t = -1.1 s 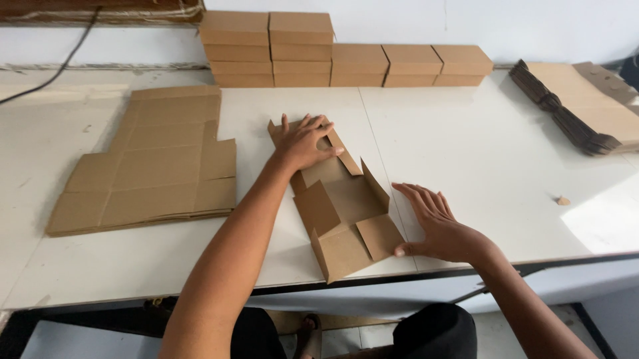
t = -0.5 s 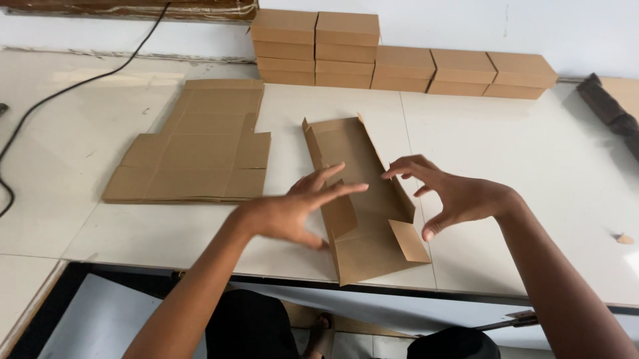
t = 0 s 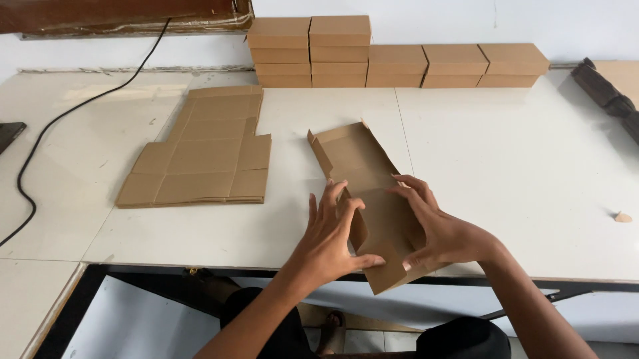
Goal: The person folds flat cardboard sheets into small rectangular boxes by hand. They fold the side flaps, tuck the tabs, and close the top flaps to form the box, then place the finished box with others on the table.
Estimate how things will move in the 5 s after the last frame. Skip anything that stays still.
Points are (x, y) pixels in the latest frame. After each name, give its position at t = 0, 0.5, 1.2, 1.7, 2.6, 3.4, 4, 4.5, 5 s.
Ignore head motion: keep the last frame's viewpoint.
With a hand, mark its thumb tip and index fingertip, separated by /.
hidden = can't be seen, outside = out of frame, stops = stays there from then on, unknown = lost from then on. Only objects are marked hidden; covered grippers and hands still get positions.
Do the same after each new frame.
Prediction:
brown cardboard folding box: (374, 204) (383, 216) (380, 206) (384, 202) (364, 128) (369, 118) (386, 144) (381, 130) (375, 124)
left hand: (383, 263)/(365, 209) (381, 311)/(369, 220) (377, 241)/(369, 229) (360, 225)/(346, 190) (341, 123)/(322, 98) (338, 117)/(338, 90) (359, 134)/(355, 109) (342, 109)/(343, 94) (326, 101)/(332, 67)
right hand: (393, 279)/(386, 189) (405, 249)/(414, 188) (402, 300)/(405, 207) (426, 223)/(419, 178) (398, 139)/(393, 102) (403, 141)/(392, 110) (414, 132)/(407, 125) (428, 107)/(426, 98) (419, 105)/(425, 76)

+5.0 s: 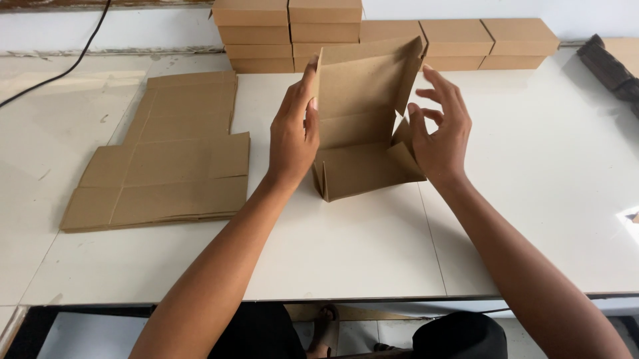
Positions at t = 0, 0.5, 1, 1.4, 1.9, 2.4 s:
brown cardboard folding box: (366, 130) (363, 149) (363, 156) (360, 147) (373, 148) (378, 128)
left hand: (308, 103)/(312, 62) (298, 93)/(304, 100) (304, 100)/(313, 68) (307, 94)/(309, 70) (341, 122)/(340, 92) (358, 144)/(326, 101)
right hand: (417, 105)/(425, 71) (409, 104)/(425, 72) (410, 107)/(396, 94) (415, 177)/(402, 112) (406, 126)/(406, 121) (421, 115)/(420, 124)

